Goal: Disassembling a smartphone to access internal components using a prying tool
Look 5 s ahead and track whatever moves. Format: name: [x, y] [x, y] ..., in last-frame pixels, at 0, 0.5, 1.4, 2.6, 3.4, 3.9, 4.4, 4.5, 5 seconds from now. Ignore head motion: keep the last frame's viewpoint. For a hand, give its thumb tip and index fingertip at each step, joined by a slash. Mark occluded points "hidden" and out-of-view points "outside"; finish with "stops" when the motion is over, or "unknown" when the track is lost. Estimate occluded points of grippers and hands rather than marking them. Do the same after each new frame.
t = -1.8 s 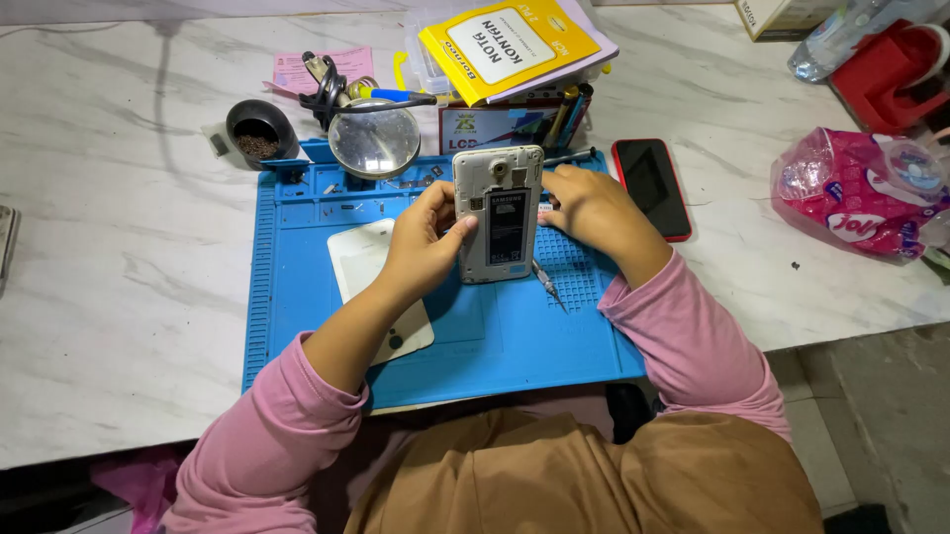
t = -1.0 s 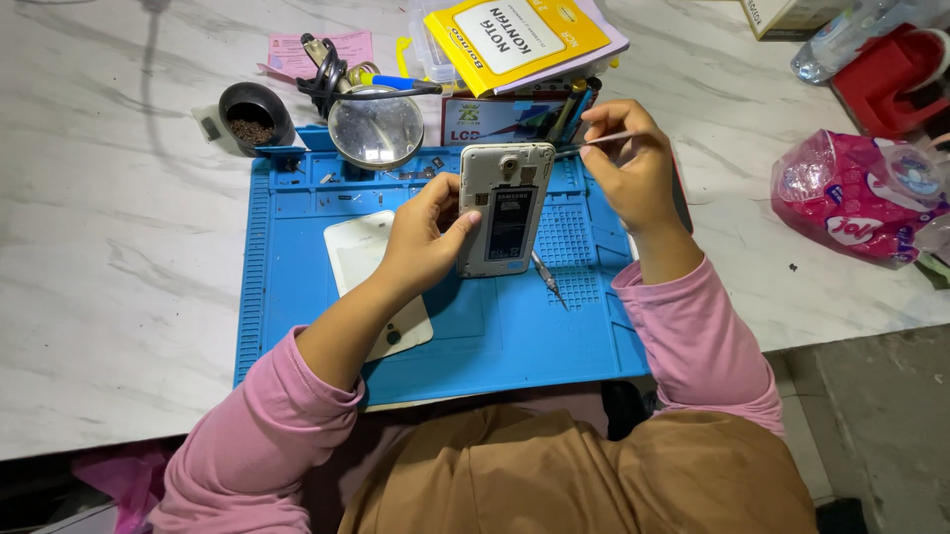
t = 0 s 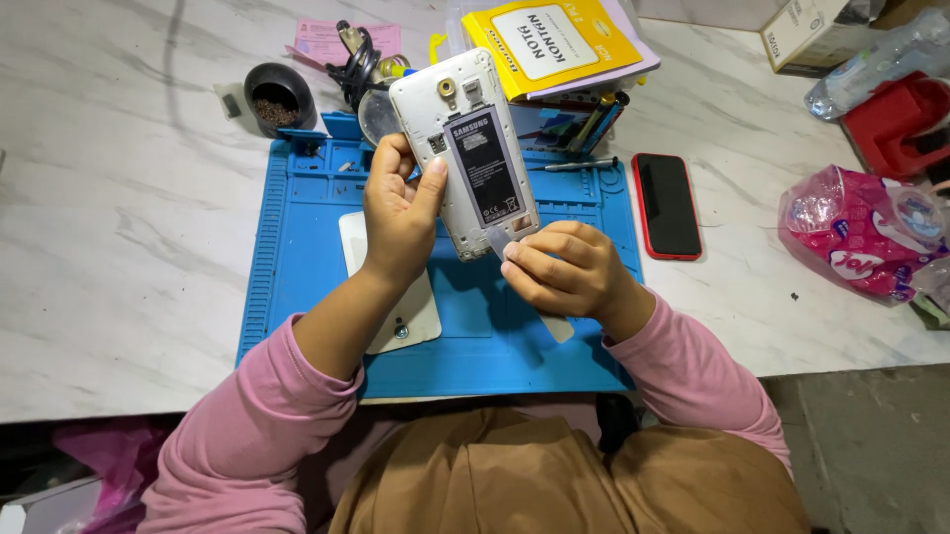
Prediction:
white Samsung smartphone: [466, 156] [468, 162] [474, 173] [465, 157] [462, 172] [498, 231] [505, 227] [506, 228] [502, 251]
flat metal prying tool with red label: [531, 286] [524, 289] [530, 291] [612, 181] [540, 211] [619, 221] [611, 241] [614, 240] [609, 279]
black Samsung battery: [485, 166] [486, 173] [491, 174] [529, 239] [521, 301] stops
left hand: [436, 158]/[428, 149] [438, 159]/[431, 150] [444, 161]/[436, 154] [457, 168]/[435, 141] [451, 166]/[432, 149] [493, 204]/[479, 176] [495, 209]/[483, 181] [496, 210]/[485, 181] [512, 233]/[506, 188]
right hand: [508, 261]/[502, 270] [503, 255]/[501, 275] [511, 261]/[505, 278] [563, 202]/[571, 197] [520, 229]/[523, 231] [581, 195]/[595, 197] [566, 211]/[576, 209] [566, 214]/[578, 210] [556, 256]/[567, 254]

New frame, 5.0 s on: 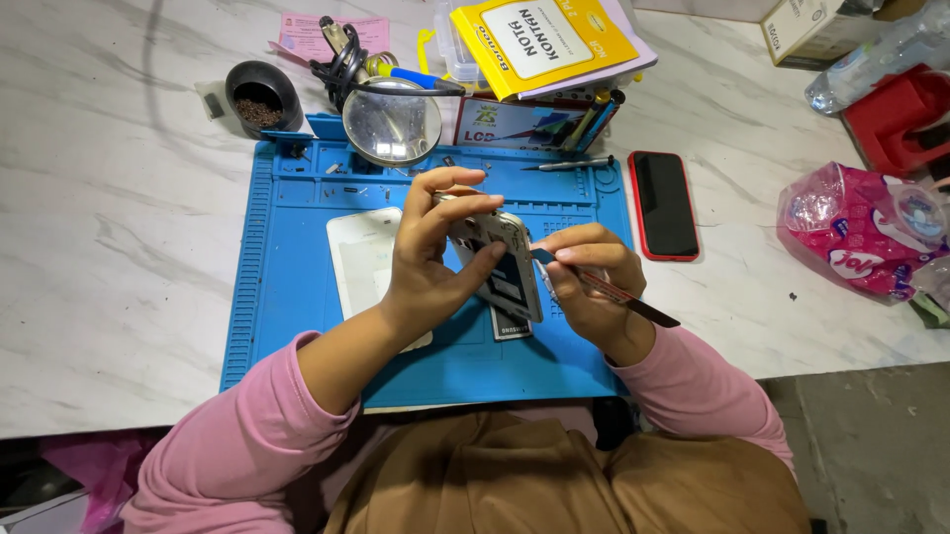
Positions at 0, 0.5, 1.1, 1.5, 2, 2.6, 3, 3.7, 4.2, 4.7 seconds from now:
white Samsung smartphone: [493, 261] [498, 282] [500, 280] [492, 272] [476, 256] [503, 276] [500, 279] [498, 277] stops
flat metal prying tool with red label: [604, 288] [612, 313] [609, 293] [597, 286] [584, 269] [611, 278] [609, 281] [592, 291] [615, 281] [615, 281]
left hand: [503, 242]/[497, 196] [517, 273]/[501, 233] [513, 268]/[498, 234] [497, 251]/[481, 217] [463, 205]/[444, 178] [514, 265]/[495, 225] [516, 268]/[498, 231] [510, 264]/[496, 227] [511, 270]/[499, 230] [515, 272]/[502, 234]
right hand: [550, 264]/[561, 262] [549, 289]/[562, 289] [545, 279]/[556, 278] [527, 267]/[535, 269] [516, 268]/[520, 266] [554, 272]/[571, 260] [555, 276]/[572, 269] [526, 287]/[545, 287] [558, 281]/[579, 273] [561, 277]/[583, 272]

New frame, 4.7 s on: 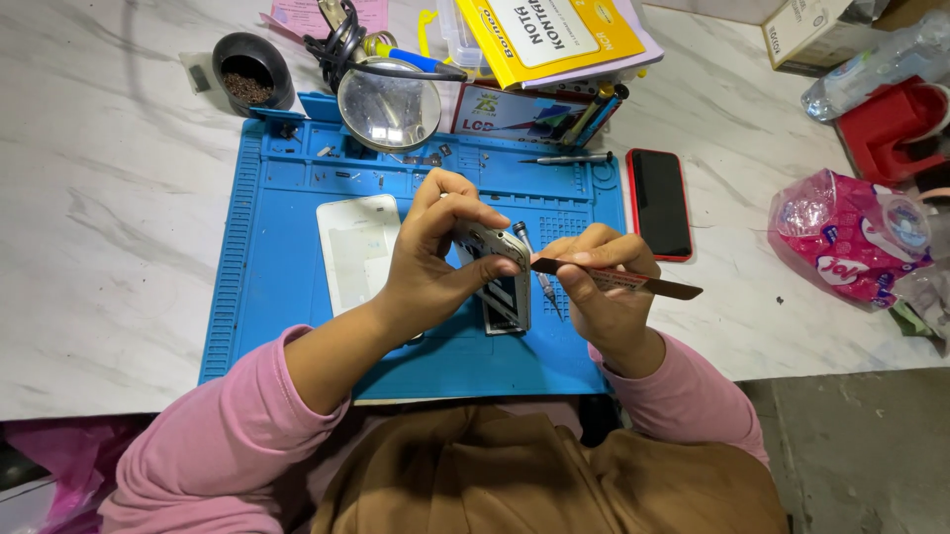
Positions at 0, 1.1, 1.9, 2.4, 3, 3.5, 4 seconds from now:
white Samsung smartphone: [494, 268] [475, 244] [475, 257] [474, 249] stops
flat metal prying tool with red label: [616, 277] [586, 275] [558, 302] [569, 288] [575, 274] [563, 292] [558, 299]
left hand: [517, 263]/[507, 224] [473, 203]/[451, 168] [478, 230]/[479, 174] [491, 264]/[497, 182] [492, 260]/[496, 173] stops
right hand: [561, 271]/[584, 267] [525, 262]/[543, 266] [496, 321]/[508, 319] [500, 302]/[510, 295] [534, 268]/[536, 256] [522, 299]/[525, 276] [514, 309]/[513, 287]

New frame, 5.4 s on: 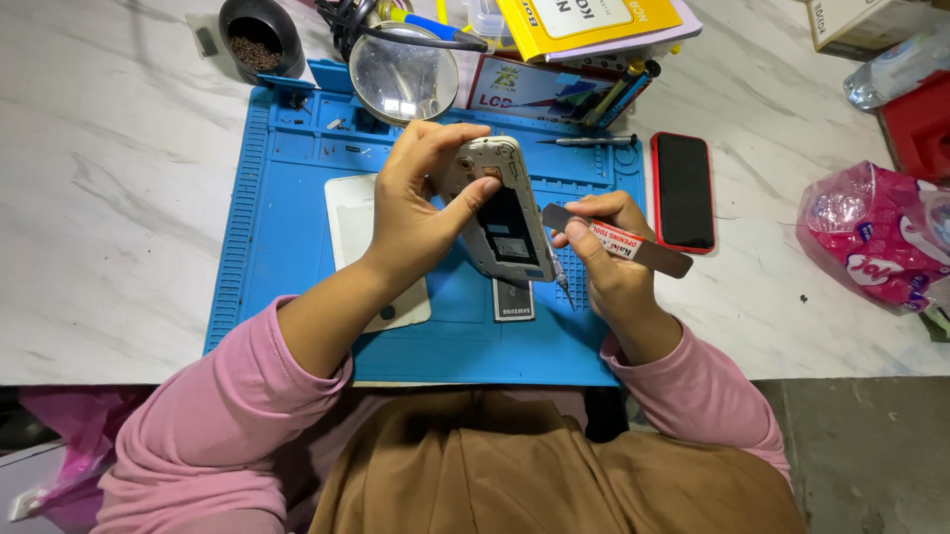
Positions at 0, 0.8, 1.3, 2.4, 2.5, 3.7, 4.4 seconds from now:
white Samsung smartphone: [499, 212] [495, 224] [514, 254] [507, 273] [506, 272] [488, 270] [489, 273]
flat metal prying tool with red label: [616, 240] [617, 237] [629, 242] [429, 474] [428, 474] [421, 475] [421, 471]
left hand: [496, 177]/[484, 123] [518, 221]/[476, 148] [536, 263]/[524, 231] [508, 299]/[510, 277] [511, 299]/[514, 280] [516, 338]/[496, 348] [516, 324]/[508, 343]
right hand: [575, 226]/[573, 213] [570, 217]/[573, 198] [590, 234]/[581, 222] [443, 465]/[428, 474] [440, 467]/[430, 472] [443, 467]/[421, 480] [455, 467]/[429, 468]

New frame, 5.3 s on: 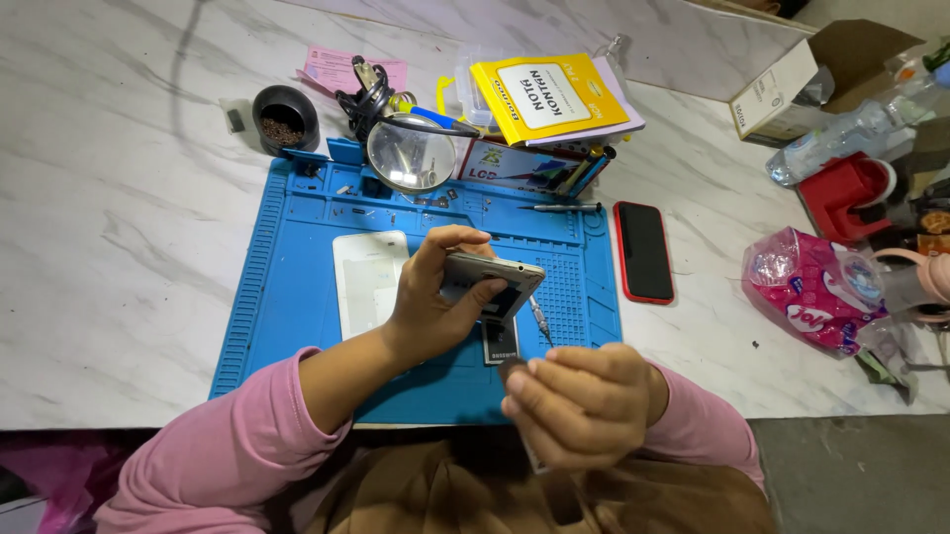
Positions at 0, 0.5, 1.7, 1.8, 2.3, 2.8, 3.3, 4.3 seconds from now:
white Samsung smartphone: [490, 286] [497, 300] [501, 327] [500, 323] [487, 316] [491, 319] [493, 303] [477, 293]
flat metal prying tool with red label: [539, 452] [649, 310] [629, 371] [616, 392] [584, 399] [598, 306] [582, 311] [590, 393]
left hand: [501, 281]/[482, 241] [526, 319]/[493, 258] [523, 339]/[500, 325] [527, 344]/[500, 322] [519, 345]/[507, 334] [524, 356]/[512, 348] [517, 344]/[505, 350] [510, 331]/[510, 346]
right hand: [513, 397]/[513, 407] [596, 299]/[606, 292] [561, 351]/[558, 351] [557, 355]/[554, 357] [540, 368]/[541, 369] [558, 327]/[552, 331] [539, 334]/[541, 337] [535, 356]/[535, 362]

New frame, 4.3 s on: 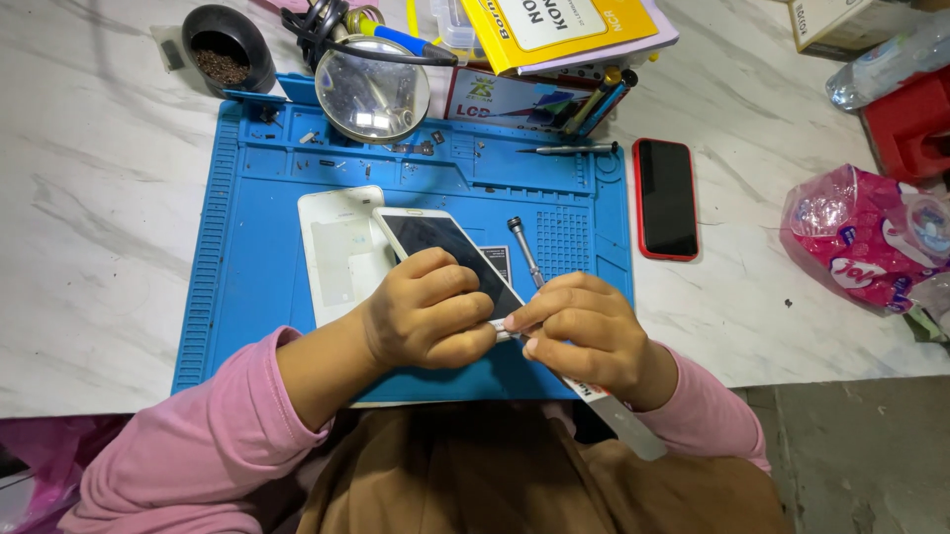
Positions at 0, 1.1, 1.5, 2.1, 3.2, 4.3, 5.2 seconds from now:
white Samsung smartphone: [453, 271] [467, 299] [472, 292] [483, 294] [480, 297] [486, 310] [461, 268]
flat metal prying tool with red label: [586, 390] [622, 314] [620, 317] [629, 303] [619, 282] [629, 327] [566, 288]
left hand: [492, 318]/[494, 332] [511, 311]/[433, 267] [504, 283]/[431, 241] [508, 261]/[456, 233] [496, 262]/[446, 239] [505, 295]/[449, 280] [462, 218]/[415, 207]
right hand: [523, 344]/[523, 352] [550, 321]/[579, 311] [570, 307]/[578, 301] [573, 275]/[592, 269] [561, 265]/[574, 265] [575, 295]/[580, 297] [508, 276]/[513, 273]

